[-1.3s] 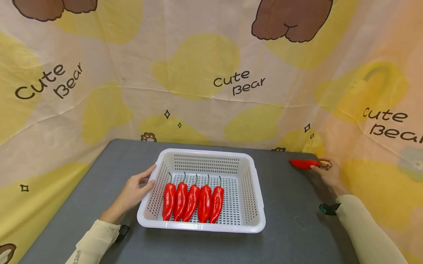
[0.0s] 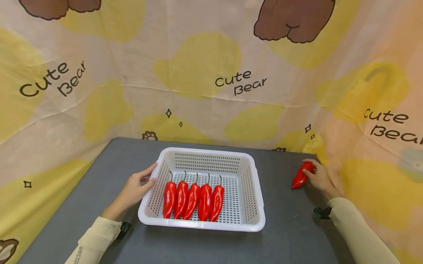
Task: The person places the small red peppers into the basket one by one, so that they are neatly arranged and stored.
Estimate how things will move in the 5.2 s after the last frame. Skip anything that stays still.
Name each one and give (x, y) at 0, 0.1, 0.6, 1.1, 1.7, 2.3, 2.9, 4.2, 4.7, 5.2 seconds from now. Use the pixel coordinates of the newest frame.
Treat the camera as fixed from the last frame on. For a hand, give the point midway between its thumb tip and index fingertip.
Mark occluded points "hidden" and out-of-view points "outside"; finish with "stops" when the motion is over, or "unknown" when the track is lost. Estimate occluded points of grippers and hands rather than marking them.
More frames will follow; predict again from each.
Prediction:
small red pepper: (302, 175) (301, 176) (298, 176) (295, 176) (292, 177) (289, 179) (286, 183) (286, 184) (282, 183) (269, 182)
right hand: (301, 166) (300, 166) (296, 165) (293, 165) (291, 166) (288, 167) (284, 171) (283, 171) (280, 169) (268, 169)

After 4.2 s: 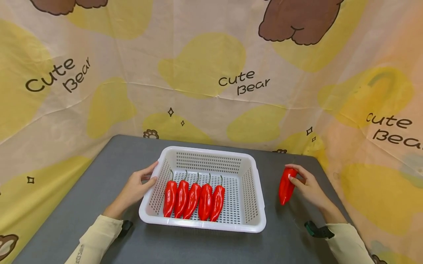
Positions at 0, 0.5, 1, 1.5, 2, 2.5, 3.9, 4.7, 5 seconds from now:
small red pepper: (287, 186) (283, 185) (271, 183) (257, 181) (245, 184) (234, 191) (229, 201) stops
right hand: (285, 172) (282, 171) (270, 170) (254, 169) (240, 174) (227, 179) (225, 189) stops

